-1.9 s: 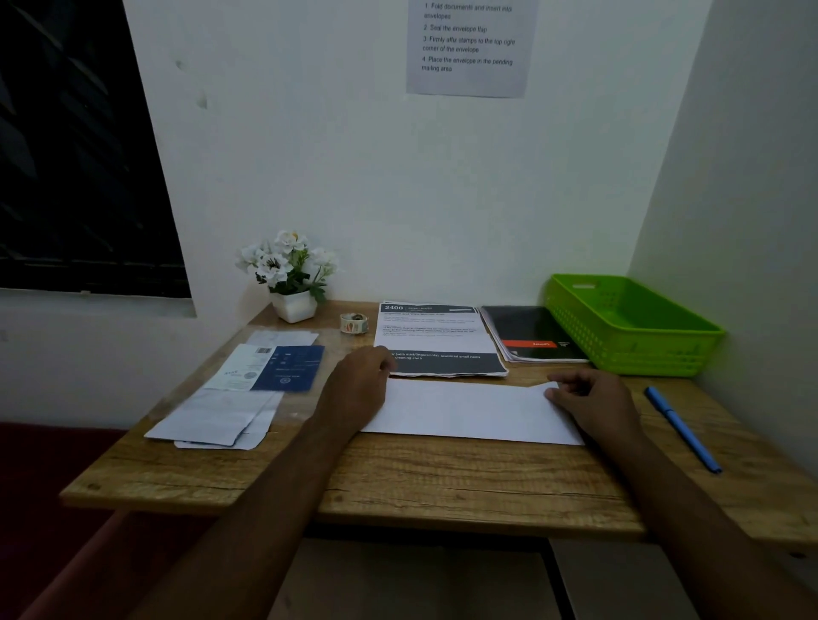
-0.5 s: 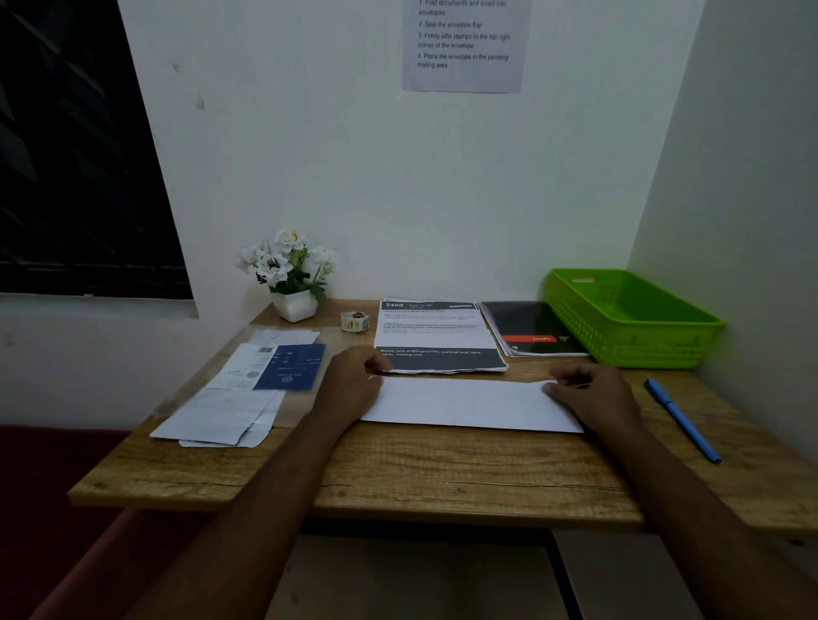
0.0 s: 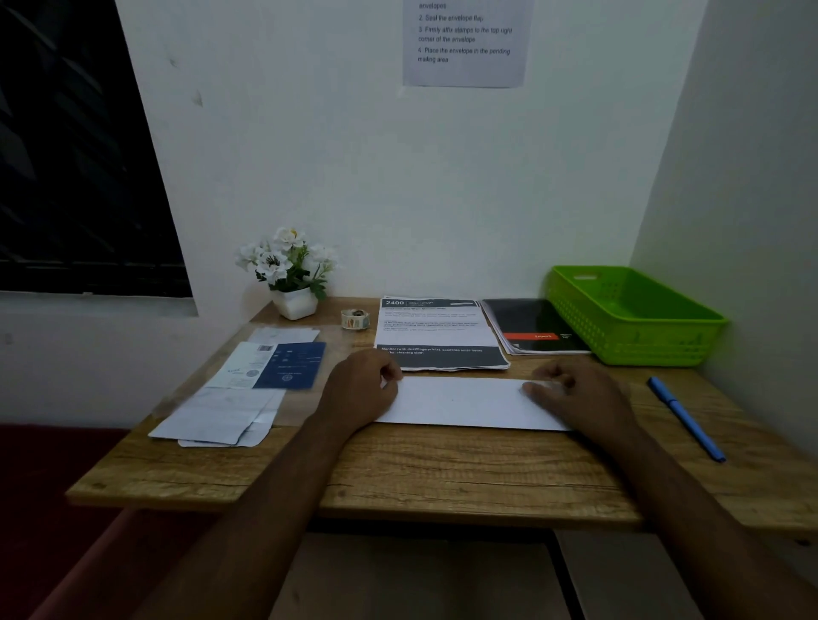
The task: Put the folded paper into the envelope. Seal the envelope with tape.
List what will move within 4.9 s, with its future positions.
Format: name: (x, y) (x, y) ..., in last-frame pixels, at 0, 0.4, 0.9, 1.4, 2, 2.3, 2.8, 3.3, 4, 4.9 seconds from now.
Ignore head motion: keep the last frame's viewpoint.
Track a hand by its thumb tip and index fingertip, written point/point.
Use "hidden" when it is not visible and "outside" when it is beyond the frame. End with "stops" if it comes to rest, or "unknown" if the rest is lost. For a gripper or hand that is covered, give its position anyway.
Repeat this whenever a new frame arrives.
small roll of sticker tape: (354, 320) (354, 320) (354, 320) (354, 320) (354, 320) (348, 315) (408, 339) (410, 353) (395, 350) (401, 355)
left hand: (394, 378)/(401, 377) (424, 391)/(412, 385) (337, 319)/(369, 345) (345, 337)/(360, 347) (357, 346)/(368, 353) (358, 345)/(368, 352) (402, 359)/(373, 316) (409, 376)/(403, 332) (403, 350)/(396, 338) (406, 369)/(399, 334)
right hand: (523, 386)/(534, 381) (515, 398)/(520, 387) (560, 361)/(547, 353) (416, 336)/(409, 338) (363, 327)/(357, 307) (350, 322)/(352, 322) (409, 327)/(406, 337) (412, 331)/(407, 348) (412, 345)/(407, 336) (424, 331)/(420, 332)

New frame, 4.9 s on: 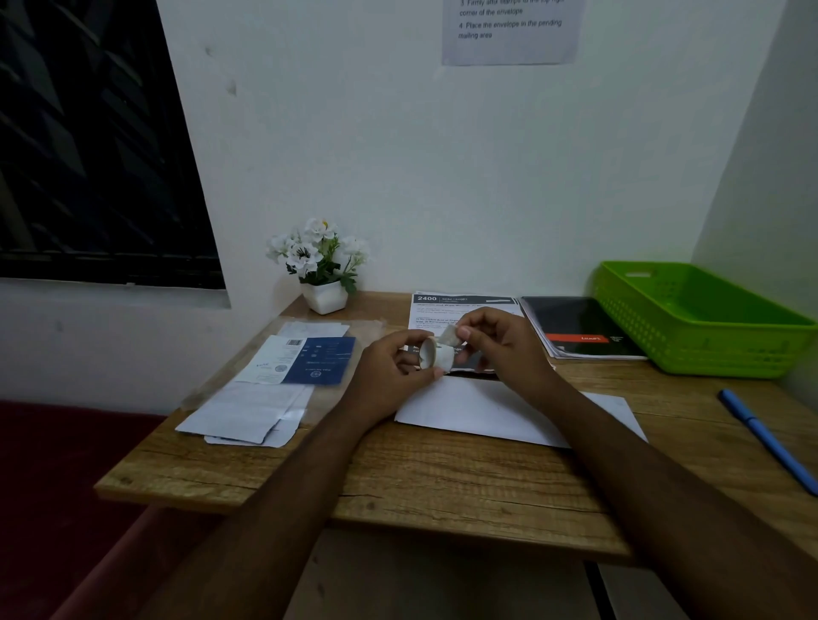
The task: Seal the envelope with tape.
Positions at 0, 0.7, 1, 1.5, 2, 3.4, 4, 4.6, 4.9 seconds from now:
white envelope: (509, 413) (509, 413) (509, 413) (509, 413) (509, 413) (509, 413) (516, 437) stops
small roll of sticker tape: (436, 355) (434, 352) (431, 349) (426, 342) (368, 304) (388, 309) stops
small teal stamp sticker: (450, 336) (451, 330) (470, 317) (469, 313) (478, 314) (641, 352) (617, 388) (607, 392) (607, 391)
left hand: (441, 371)/(434, 333) (439, 374)/(430, 333) (434, 374)/(426, 331) (437, 354)/(415, 323) (368, 316)/(364, 294) (610, 410)/(597, 391) (610, 395)/(603, 396) (590, 382)/(601, 385) (593, 381)/(595, 393)
right hand: (461, 331)/(457, 331) (466, 321)/(460, 325) (479, 309)/(473, 312) (478, 320)/(472, 315) (482, 316)/(481, 310) (651, 348)/(647, 342) (619, 386)/(623, 384) (608, 390)/(616, 387) (606, 390)/(612, 390)

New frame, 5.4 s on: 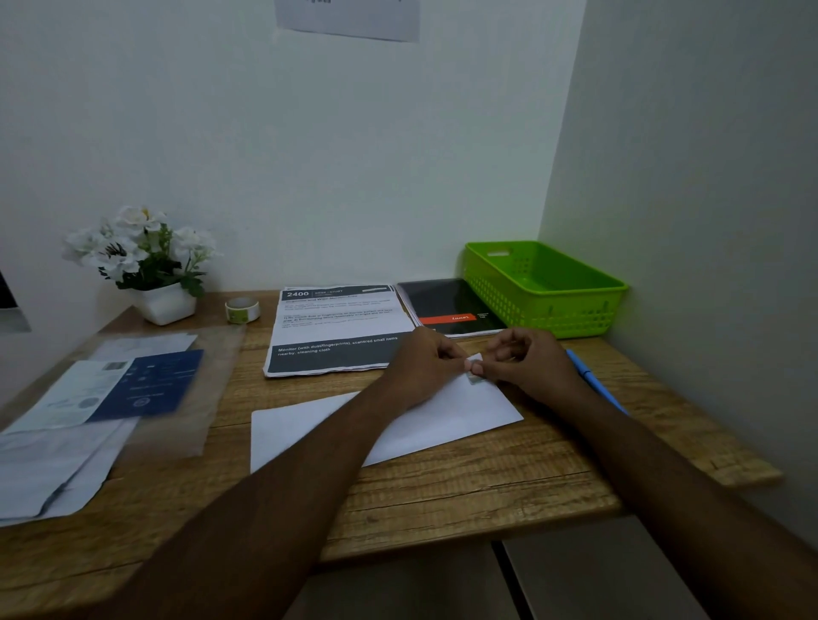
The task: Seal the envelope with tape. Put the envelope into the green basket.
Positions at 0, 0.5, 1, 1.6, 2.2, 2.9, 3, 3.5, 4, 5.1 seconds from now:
white envelope: (396, 426) (399, 431) (391, 423) (396, 427) (406, 414) (541, 252) (557, 252) (568, 285) stops
small teal stamp sticker: (474, 368) (475, 371) (470, 363) (478, 370) (487, 353) (608, 291) (615, 288) (595, 286) hidden hidden
left hand: (469, 361)/(471, 366) (476, 356)/(470, 366) (453, 355)/(461, 348) (465, 360)/(469, 331) (446, 326)/(464, 313) (590, 319)/(542, 288) (581, 299)/(553, 287) (555, 290)/(548, 293) (520, 300)/(520, 300) (308, 359)/(305, 359)
right hand: (470, 369)/(487, 354) (468, 383)/(469, 366) (481, 379)/(468, 353) (472, 359)/(475, 366) (483, 347)/(488, 346) (614, 282)/(608, 288) (622, 279)/(615, 285) (607, 273)/(607, 285) (614, 286)/(605, 285) (356, 361)/(358, 362)

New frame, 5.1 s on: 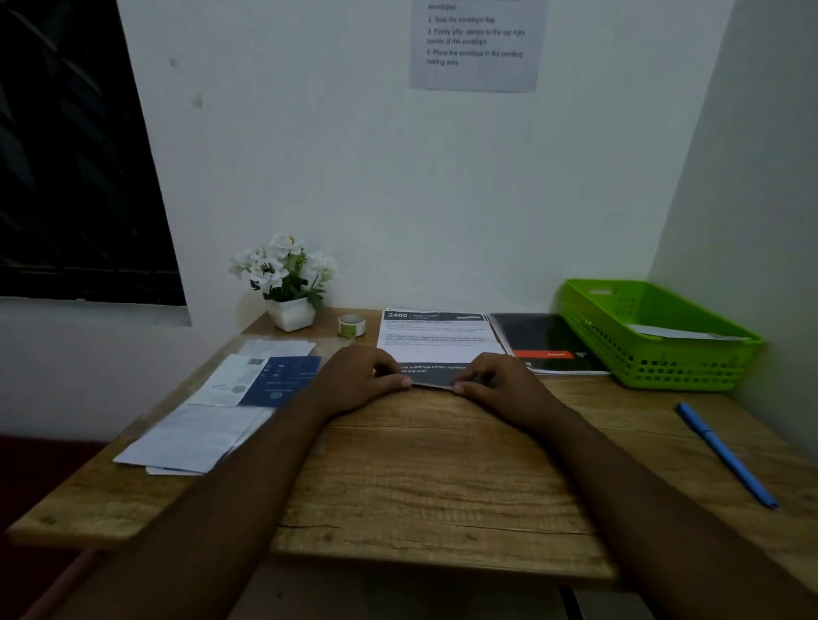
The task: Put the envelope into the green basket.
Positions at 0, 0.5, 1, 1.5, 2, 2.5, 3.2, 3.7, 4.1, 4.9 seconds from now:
printed paper sheet headed 2400: (437, 345) (438, 346) (437, 344) (438, 340) (439, 339) (452, 366) (458, 428) (460, 425) (458, 432) (459, 434)
left hand: (410, 378)/(407, 377) (405, 371)/(405, 365) (395, 356)/(403, 349) (376, 351)/(380, 340) (377, 350)/(382, 341) (390, 395)/(395, 387) (389, 515)/(378, 500) (405, 366)/(391, 364) (426, 375)/(397, 347) (423, 386)/(408, 355)
right hand: (453, 386)/(454, 386) (452, 387)/(462, 386) (469, 375)/(464, 368) (498, 355)/(493, 349) (509, 350)/(513, 335) (547, 395)/(533, 377) (558, 551)/(536, 520) (519, 381)/(513, 392) (506, 357)/(506, 348) (501, 387)/(508, 342)

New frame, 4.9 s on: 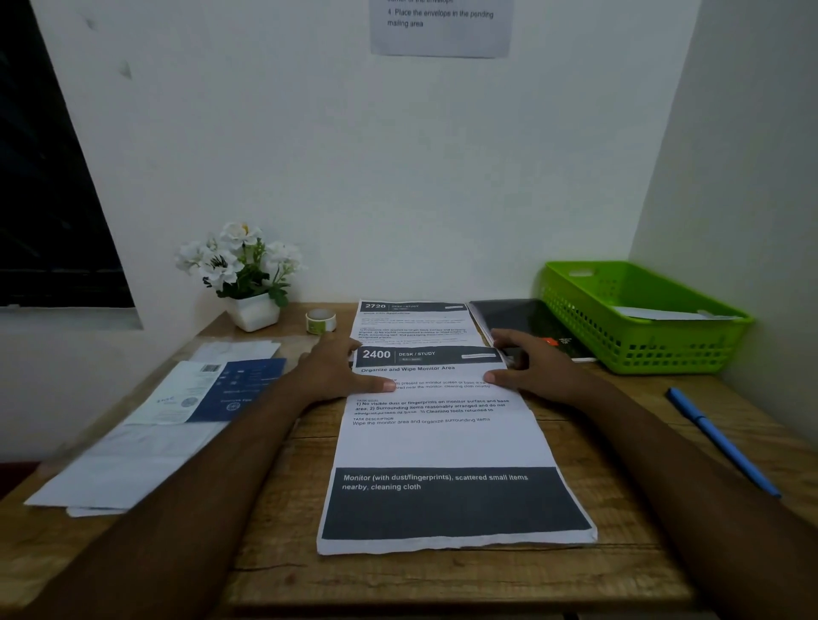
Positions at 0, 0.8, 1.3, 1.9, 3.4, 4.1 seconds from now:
left hand: (399, 385)/(382, 350) (379, 373)/(373, 353) (367, 373)/(367, 359) (363, 371)/(367, 355) (379, 402)/(368, 363) (371, 406)/(373, 367)
right hand: (484, 380)/(489, 331) (493, 377)/(497, 332) (490, 375)/(505, 374) (492, 372)/(488, 365) (494, 408)/(493, 376) (497, 405)/(491, 385)

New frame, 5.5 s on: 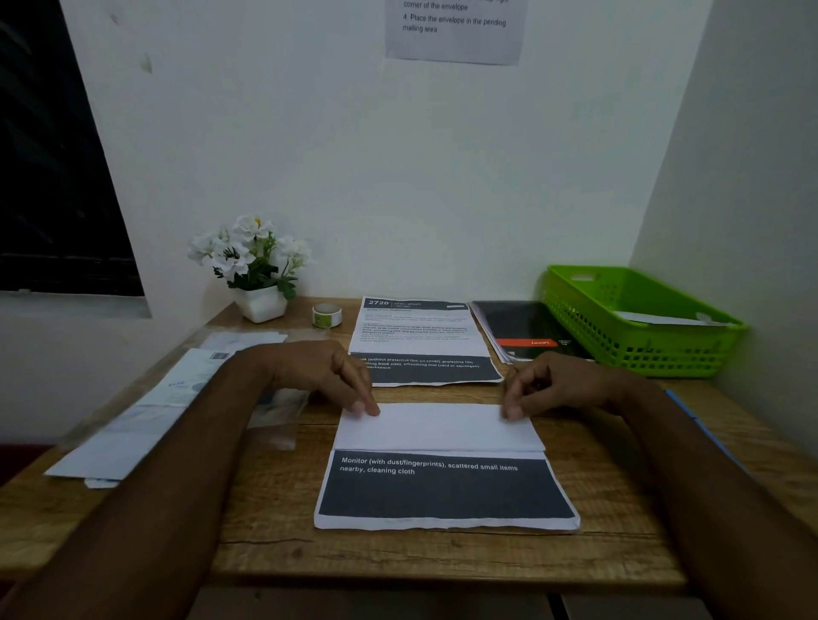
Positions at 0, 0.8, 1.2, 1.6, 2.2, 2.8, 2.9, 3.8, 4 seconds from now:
printed paper sheet headed 2400: (441, 458) (437, 449) (435, 411) (437, 406) (441, 408) (439, 418) (434, 419) (439, 423) (439, 425)
left hand: (361, 413)/(379, 410) (376, 424)/(368, 398) (381, 390)/(389, 354) (377, 382)/(383, 362) (362, 405)/(380, 396) (409, 423)/(413, 398) (413, 433)/(420, 400) (371, 419)/(390, 398) (386, 395)/(390, 387)
right hand: (509, 421)/(501, 413) (505, 434)/(508, 402) (504, 397)/(506, 367) (508, 396)/(504, 380) (527, 411)/(496, 408) (462, 410)/(449, 392) (443, 425)/(427, 396) (499, 400)/(536, 402) (477, 388)/(511, 392)

